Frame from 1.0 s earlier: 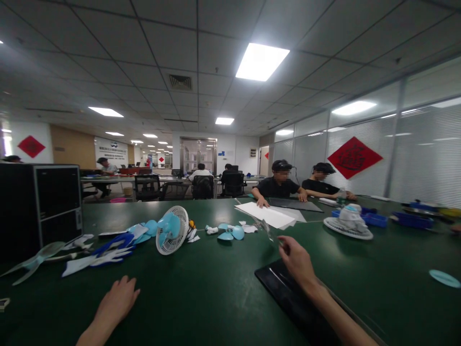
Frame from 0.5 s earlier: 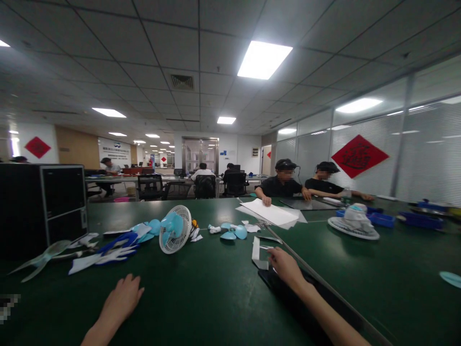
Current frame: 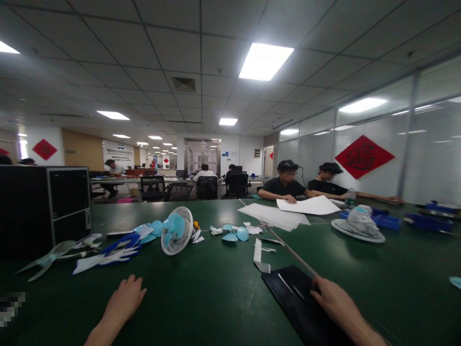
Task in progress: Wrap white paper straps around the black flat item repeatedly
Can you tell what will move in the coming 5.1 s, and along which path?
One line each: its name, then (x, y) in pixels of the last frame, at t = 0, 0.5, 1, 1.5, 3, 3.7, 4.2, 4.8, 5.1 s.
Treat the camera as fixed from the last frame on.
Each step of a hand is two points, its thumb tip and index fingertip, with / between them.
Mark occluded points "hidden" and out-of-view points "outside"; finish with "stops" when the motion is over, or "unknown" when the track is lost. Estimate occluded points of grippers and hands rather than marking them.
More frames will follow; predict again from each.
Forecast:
black flat plastic base: (301, 304) (243, 321) (205, 315) (207, 315) (207, 309) stops
clear strip with white paper straps: (260, 255) (260, 255) (260, 255) (260, 251) (205, 263) (207, 312) (205, 320) stops
left hand: (143, 291)/(143, 282) (152, 285)/(150, 274) (187, 317)/(187, 283) (185, 314)/(185, 282) (163, 259)/(174, 264) (177, 319)/(172, 325) (179, 328)/(168, 331) (175, 327)/(172, 327) (186, 325)/(202, 327)
right hand: (315, 291)/(314, 292) (265, 311)/(261, 307) (224, 280)/(221, 275) (256, 264)/(258, 261) (238, 270)/(235, 269) (242, 300)/(242, 303) (242, 315)/(237, 315) (242, 318)/(237, 312) (242, 317)/(237, 316)

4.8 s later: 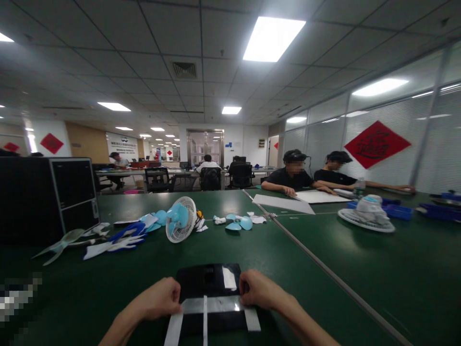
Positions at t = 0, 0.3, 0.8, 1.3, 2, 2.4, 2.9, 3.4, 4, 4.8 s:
left hand: (180, 310)/(177, 310) (190, 309)/(207, 311) (194, 307)/(207, 314) (197, 308)/(206, 315) (194, 309)/(204, 311) (191, 309)/(199, 307) (180, 309)/(186, 309) (181, 300)/(181, 302) (157, 273)/(154, 264) (156, 273)/(154, 264)
right hand: (245, 303)/(241, 297) (245, 302)/(240, 301) (220, 319)/(208, 321) (217, 344)/(205, 340) (218, 323)/(205, 321) (220, 314)/(210, 316) (241, 306)/(236, 305) (243, 303)/(239, 302) (232, 280)/(227, 272) unknown

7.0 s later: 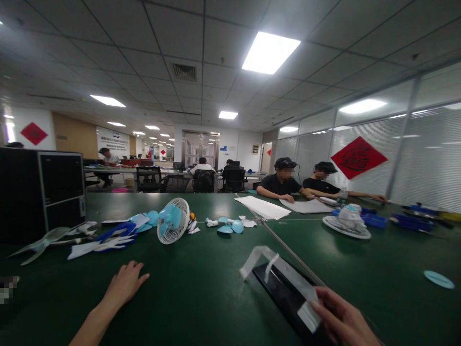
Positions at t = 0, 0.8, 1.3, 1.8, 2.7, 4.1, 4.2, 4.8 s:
black flat plastic base: (290, 298) (290, 298) (289, 301) (224, 313) (204, 309) (199, 300) stops
clear strip with white paper straps: (282, 269) (266, 248) (265, 250) (265, 250) (260, 248) (208, 268) (206, 269) (202, 296)
left hand: (146, 276)/(143, 266) (146, 276)/(144, 266) (146, 274)/(144, 266) (157, 271)/(155, 259) (184, 309)/(186, 272) (180, 258)/(185, 262) (182, 263)/(184, 268) (175, 297)/(170, 303)
right hand: (312, 298)/(304, 294) (287, 261)/(282, 255) (299, 297)/(302, 282) (249, 330)/(238, 288) (270, 261)/(270, 261) (240, 276)/(240, 281) (237, 277)/(236, 284) (233, 292)/(230, 293)

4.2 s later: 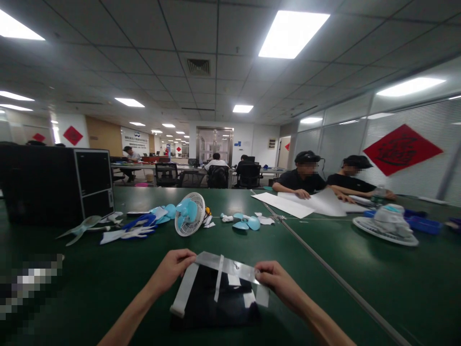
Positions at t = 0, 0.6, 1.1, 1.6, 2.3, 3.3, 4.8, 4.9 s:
clear strip with white paper straps: (224, 265) (221, 292) (217, 299) stops
left hand: (198, 256)/(200, 261) (193, 289)/(188, 294) (190, 299)/(185, 304) (189, 301)/(183, 304) (190, 305)/(213, 299) (201, 298)/(209, 307) (181, 315)/(193, 302) (180, 318)/(192, 301)
right hand: (256, 276)/(254, 283) (251, 291)/(248, 291) (247, 295)/(243, 296) (246, 296)/(242, 295) (245, 295)/(243, 294) outside/(203, 326) (246, 323)/(234, 300) (246, 327)/(234, 300)

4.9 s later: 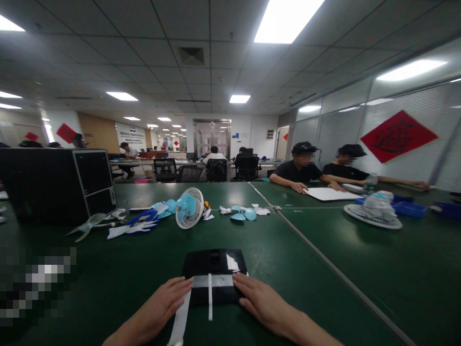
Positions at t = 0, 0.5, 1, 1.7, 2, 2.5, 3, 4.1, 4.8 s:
black flat plastic base: (215, 278) (213, 277) (233, 275) (324, 290) (321, 293) (321, 293) (321, 293) (318, 291) (233, 301)
clear strip with white paper straps: (213, 281) (221, 278) (221, 278) (221, 278) (315, 284) (311, 279) (291, 226) (272, 235) (272, 235)
left hand: (185, 298)/(195, 284) (179, 256)/(184, 255) (149, 253)/(148, 248) (150, 254)/(149, 250) (151, 255)/(150, 251) (152, 255)/(152, 250) (153, 255)/(153, 250) (156, 255)/(157, 250) (174, 257)/(175, 254)
right hand: (242, 303)/(232, 282) (227, 267)/(222, 259) (235, 257)/(235, 254) (333, 274)/(337, 277) (339, 307)/(345, 316) (338, 309)/(334, 303) (300, 239)/(297, 236) (330, 277)/(331, 280) (238, 278)/(232, 276)

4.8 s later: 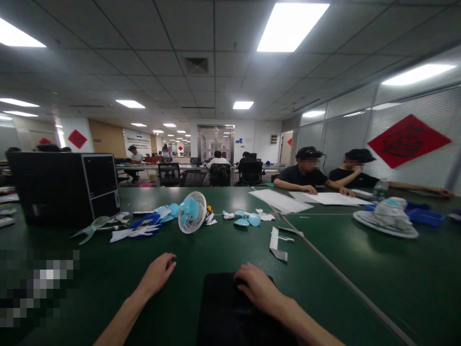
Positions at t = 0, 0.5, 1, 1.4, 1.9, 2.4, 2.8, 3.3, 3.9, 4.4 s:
black flat plastic base: (236, 311) (221, 304) (220, 299) (219, 298) (219, 293) stops
clear strip with white paper straps: (276, 243) (276, 243) (277, 238) (280, 238) (282, 225) (227, 248) (219, 263) (219, 298) stops
left hand: (175, 263)/(177, 259) (206, 298)/(207, 269) (202, 292)/(202, 265) (201, 289)/(202, 263) (201, 286)/(200, 262) (185, 247)/(194, 250) (194, 255)/(196, 264) (191, 302)/(187, 306) stops
right hand: (241, 286)/(235, 284) (256, 253)/(256, 247) (274, 251)/(276, 252) (283, 251)/(282, 253) (292, 236)/(289, 237) (261, 260)/(260, 262) (251, 273)/(250, 275) (255, 299)/(256, 301) (252, 298)/(249, 296) (251, 298)/(249, 296)

